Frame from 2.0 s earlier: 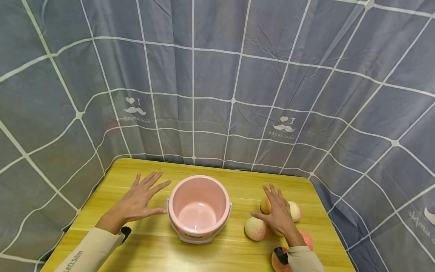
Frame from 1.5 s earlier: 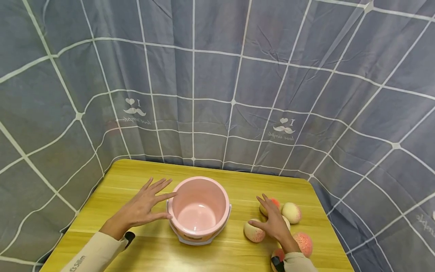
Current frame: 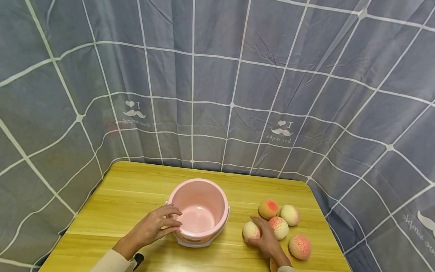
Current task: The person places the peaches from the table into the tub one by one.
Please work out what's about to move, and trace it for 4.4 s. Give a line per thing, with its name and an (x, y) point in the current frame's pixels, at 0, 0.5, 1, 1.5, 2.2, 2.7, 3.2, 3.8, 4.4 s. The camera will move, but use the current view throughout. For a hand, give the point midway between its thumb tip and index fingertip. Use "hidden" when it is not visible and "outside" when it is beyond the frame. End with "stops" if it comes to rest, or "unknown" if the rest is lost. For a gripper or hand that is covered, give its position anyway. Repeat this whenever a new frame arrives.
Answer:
pale yellow peach with pink blush: (251, 232) (252, 231) (252, 231) (252, 232) (251, 230) (248, 214) (242, 202) (228, 195) (217, 196)
right hand: (246, 229) (245, 230) (246, 229) (246, 229) (246, 226) (244, 211) (237, 200) (224, 193) (211, 194)

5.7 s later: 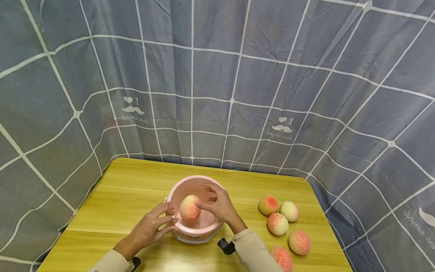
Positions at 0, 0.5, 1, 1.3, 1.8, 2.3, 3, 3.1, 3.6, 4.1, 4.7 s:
right hand: (196, 194) (198, 195) (200, 194) (202, 195) (209, 197) (218, 197) (234, 203) (236, 204) (248, 213) (261, 224) (270, 235)

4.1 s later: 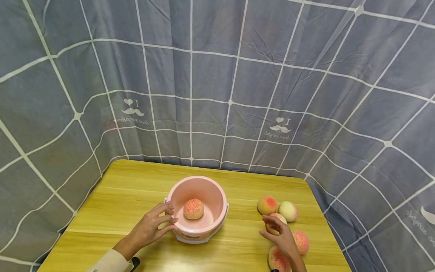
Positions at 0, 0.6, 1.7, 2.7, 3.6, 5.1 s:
red speckled peach: (279, 260) (279, 260) (281, 262) (278, 261) (263, 245) (252, 215)
right hand: (259, 224) (268, 234) (274, 255) (273, 256) (259, 239) (248, 212)

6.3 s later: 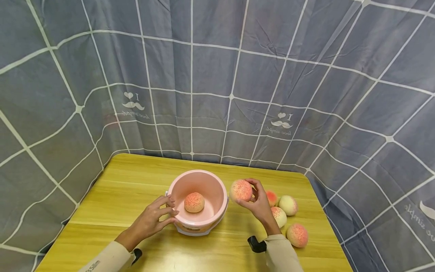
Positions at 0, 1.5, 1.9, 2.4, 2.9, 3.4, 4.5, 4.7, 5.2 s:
red speckled peach: (241, 191) (215, 187) (209, 187) (201, 189) (195, 191) (190, 195) (206, 217) stops
right hand: (238, 190) (211, 186) (206, 186) (198, 187) (191, 189) (187, 192) (204, 188) (209, 187) (220, 187)

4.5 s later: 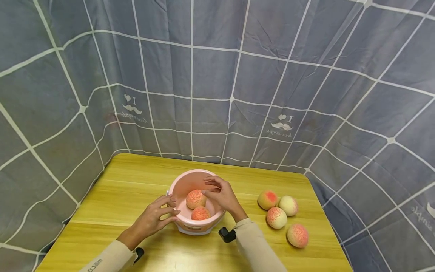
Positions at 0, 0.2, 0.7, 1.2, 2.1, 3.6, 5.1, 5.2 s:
right hand: (201, 185) (206, 185) (217, 186) (228, 187) (257, 192) (289, 210) (294, 228) (294, 228)

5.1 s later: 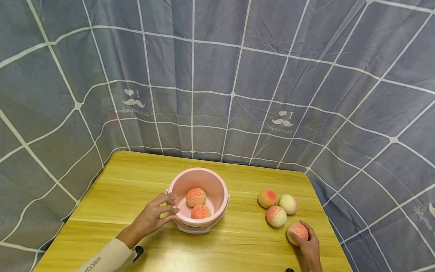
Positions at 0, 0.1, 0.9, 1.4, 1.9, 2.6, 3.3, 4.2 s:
pink and yellow peach: (297, 233) (297, 233) (298, 234) (297, 228) (292, 222) (279, 213) (266, 207) (252, 198)
right hand: (294, 227) (294, 228) (295, 226) (295, 221) (290, 214) (277, 207) (262, 202) (248, 193)

